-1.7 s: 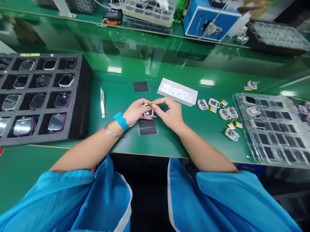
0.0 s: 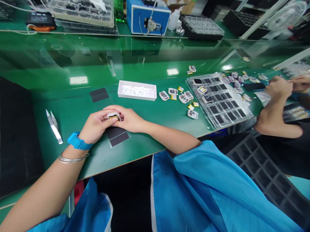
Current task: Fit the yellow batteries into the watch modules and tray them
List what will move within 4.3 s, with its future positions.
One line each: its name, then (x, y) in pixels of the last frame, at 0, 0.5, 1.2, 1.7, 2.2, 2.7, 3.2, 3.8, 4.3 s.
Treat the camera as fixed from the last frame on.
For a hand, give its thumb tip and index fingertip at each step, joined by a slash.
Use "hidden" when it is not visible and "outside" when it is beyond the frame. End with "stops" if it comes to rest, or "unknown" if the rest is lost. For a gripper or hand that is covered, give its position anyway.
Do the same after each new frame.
white watch module with yellow battery: (114, 116) (103, 110) outside outside hidden hidden hidden hidden hidden
black foam compartment tray: (15, 139) (15, 139) (15, 139) (15, 139) (15, 139) (15, 139) outside hidden outside
left hand: (120, 118)/(120, 115) (105, 106)/(105, 100) outside outside outside unknown
right hand: (110, 123)/(102, 111) (112, 114)/(108, 98) (117, 109)/(118, 102) (118, 108)/(120, 105) (117, 110)/(119, 108) (120, 111)/(118, 108) (118, 111)/(117, 109) stops

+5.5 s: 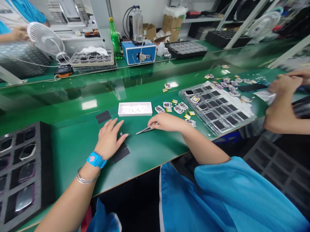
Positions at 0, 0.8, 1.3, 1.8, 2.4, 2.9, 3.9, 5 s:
metal tweezers: (147, 130) (152, 126) stops
white watch module with yellow battery: (168, 86) (137, 106) (105, 127) (107, 132) (105, 133) (103, 128) (102, 127) (107, 136)
left hand: (126, 134)/(123, 122) (126, 137)/(121, 125) (113, 128)/(114, 115) (117, 136)/(113, 124) (117, 136)/(110, 128) (113, 132)/(106, 122) (108, 128)/(107, 119) (116, 135)/(115, 129)

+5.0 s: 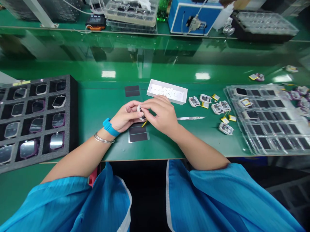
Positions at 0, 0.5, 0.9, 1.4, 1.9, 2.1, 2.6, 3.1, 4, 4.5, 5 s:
white watch module with yellow battery: (140, 112) (136, 105) (137, 106) (129, 100) (139, 109) (137, 106) (141, 114) (138, 112) (130, 113) (130, 113) (134, 114)
left hand: (145, 115)/(142, 107) (139, 110)/(134, 98) (141, 110)/(136, 99) (131, 100)/(129, 93) (143, 113)/(138, 102) (140, 108)/(136, 100) (143, 114)/(143, 108) (141, 111)/(140, 108) (134, 111)/(132, 108) (135, 110)/(133, 107) (139, 111)/(138, 108)
right hand: (143, 107)/(140, 111) (142, 105)/(141, 103) (143, 106)/(141, 103) (140, 108)/(143, 105) (140, 103)/(144, 101) (143, 106)/(145, 97) (143, 107)/(143, 100) (144, 104)/(142, 99) (141, 118)/(140, 121) (142, 114)/(143, 115) (139, 117)/(142, 115)

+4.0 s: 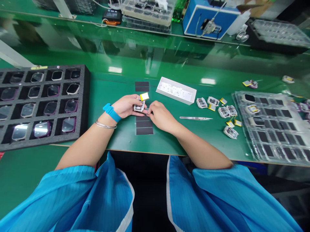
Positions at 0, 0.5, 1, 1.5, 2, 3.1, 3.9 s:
white watch module with yellow battery: (139, 106) (139, 107) (144, 107) (144, 109) (144, 109) (148, 106) (145, 103)
small black adhesive pad: (148, 114) (150, 107) (147, 109) (145, 110) (145, 110) (149, 107) hidden
left hand: (143, 105)/(142, 102) (144, 105)/(142, 101) (148, 106)/(148, 102) (150, 106)/(147, 103) (148, 106)/(147, 104) (150, 109)/(150, 101) (147, 100)/(150, 98)
right hand: (149, 113)/(148, 116) (152, 107)/(153, 109) (148, 110)/(151, 109) (148, 110)/(152, 105) (149, 109)/(151, 106) (153, 100)/(154, 100) (147, 105)/(145, 107)

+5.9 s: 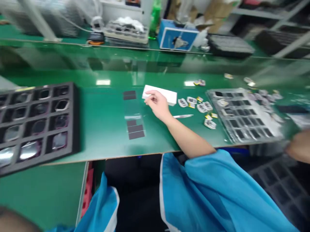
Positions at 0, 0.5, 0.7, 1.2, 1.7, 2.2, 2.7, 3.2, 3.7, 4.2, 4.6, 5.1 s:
black foam compartment tray: (30, 124) (32, 122) (32, 121) (34, 119) stops
purple watch module with yellow battery: (201, 82) (197, 81) (195, 80) (162, 82) (135, 97) (141, 101) (142, 103) (142, 101) (138, 98) stops
right hand: (147, 99)/(145, 94) (194, 82)/(197, 81) (192, 83)/(194, 83) (158, 91)/(156, 84) (145, 110)/(141, 108) (143, 104)/(143, 104) (144, 104)/(141, 105) (146, 102)/(140, 102) (142, 104)/(142, 104) (141, 106)/(142, 106) (141, 106)/(142, 106) (146, 102)/(146, 103)

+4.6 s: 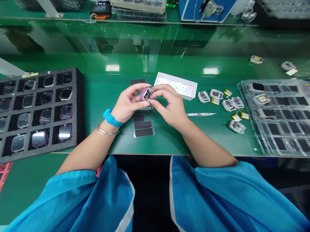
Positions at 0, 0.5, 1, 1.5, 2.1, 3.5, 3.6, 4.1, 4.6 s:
purple watch module with yellow battery: (146, 95) (145, 94) (147, 96) (148, 97) (146, 96) (145, 96) (148, 100) (148, 107) (133, 105)
left hand: (152, 104)/(148, 86) (148, 95)/(147, 85) (148, 98)/(148, 85) (152, 103)/(150, 88) (145, 98)/(149, 87) (147, 96)/(145, 89) (150, 100)/(149, 93) (154, 106)/(152, 101) (137, 102)/(137, 98)
right hand: (149, 100)/(150, 101) (156, 95)/(156, 96) (155, 97)/(154, 98) (156, 98)/(154, 101) (152, 97)/(154, 93) (155, 95)/(154, 87) (154, 96)/(153, 87) (149, 99)/(149, 92) (144, 116)/(143, 116)

